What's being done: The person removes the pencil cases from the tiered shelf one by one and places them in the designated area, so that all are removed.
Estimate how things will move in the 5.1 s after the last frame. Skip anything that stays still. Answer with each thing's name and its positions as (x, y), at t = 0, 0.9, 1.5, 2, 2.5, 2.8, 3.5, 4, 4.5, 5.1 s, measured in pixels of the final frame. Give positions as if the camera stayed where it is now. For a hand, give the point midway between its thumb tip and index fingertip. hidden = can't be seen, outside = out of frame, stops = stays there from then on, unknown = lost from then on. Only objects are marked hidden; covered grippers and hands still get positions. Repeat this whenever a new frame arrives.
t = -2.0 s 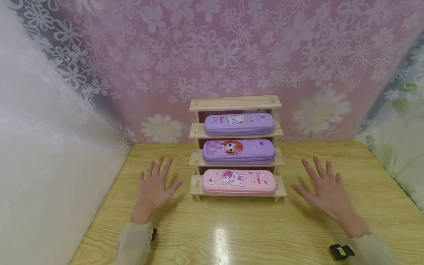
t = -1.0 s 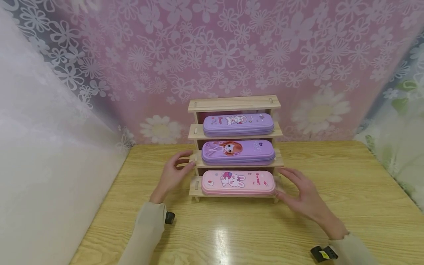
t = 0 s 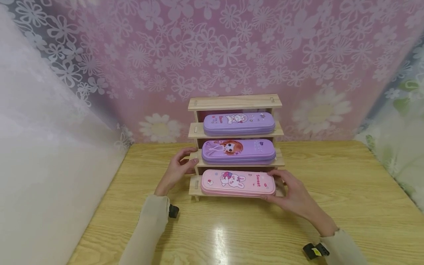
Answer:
pink pencil case with bunny: (239, 182) (253, 184) (270, 184) (284, 183) (296, 181) (303, 182) (321, 185) (331, 179) (325, 173) (316, 168)
right hand: (269, 185) (279, 186) (295, 184) (311, 182) (324, 181) (332, 183) (352, 185) (363, 184) (352, 179) (338, 177)

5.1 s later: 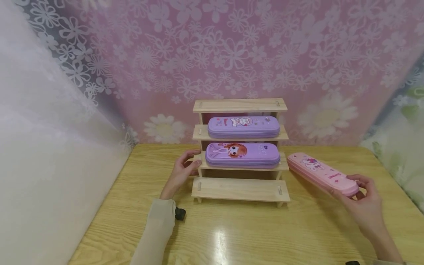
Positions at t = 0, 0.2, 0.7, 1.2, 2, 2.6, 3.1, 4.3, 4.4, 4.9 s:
pink pencil case with bunny: (321, 173) (309, 168) (300, 167) (298, 168) (298, 163) stops
right hand: (343, 183) (338, 184) (321, 187) (317, 187) (324, 182) (317, 173) (299, 164) (272, 153) (272, 154) (271, 159)

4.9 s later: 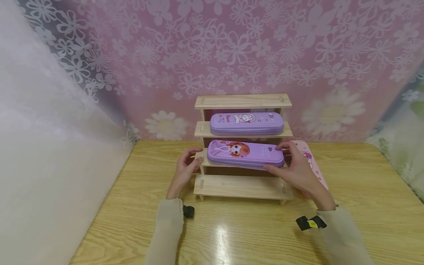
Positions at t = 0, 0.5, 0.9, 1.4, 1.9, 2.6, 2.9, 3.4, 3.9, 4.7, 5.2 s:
purple pencil case with red-haired girl: (246, 154) (246, 156) (247, 158) (253, 162) (267, 166) (289, 164) (297, 166) (313, 168) (325, 170) (352, 168) (355, 166)
right hand: (275, 157) (273, 158) (272, 164) (279, 171) (294, 178) (316, 179) (325, 181) (341, 185) (354, 186) (375, 185) (375, 181)

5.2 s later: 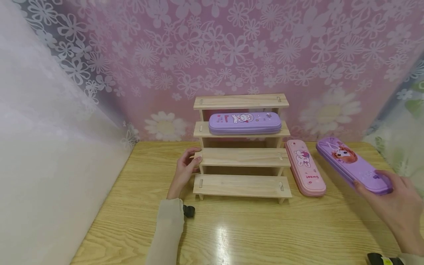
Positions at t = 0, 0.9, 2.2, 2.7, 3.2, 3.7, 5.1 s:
purple pencil case with red-haired girl: (351, 164) (344, 165) (339, 165) stops
right hand: (371, 178) (363, 178) (350, 166) (327, 152) (308, 141) (290, 134) (274, 128)

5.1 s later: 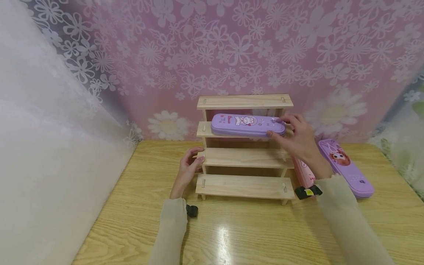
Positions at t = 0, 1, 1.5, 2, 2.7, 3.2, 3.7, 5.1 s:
lavender pencil case with bunny: (248, 125) (247, 130) (247, 134) (258, 138) (283, 139) (304, 138) (324, 141) (362, 157)
right hand: (278, 129) (271, 137) (271, 144) (280, 150) (304, 154) (322, 154) (340, 159) (379, 170)

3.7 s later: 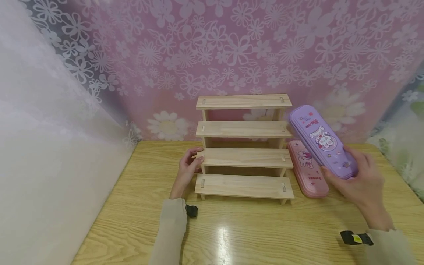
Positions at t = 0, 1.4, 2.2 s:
lavender pencil case with bunny: (323, 141) (361, 156) (381, 167)
right hand: (339, 159) (377, 170) (399, 180)

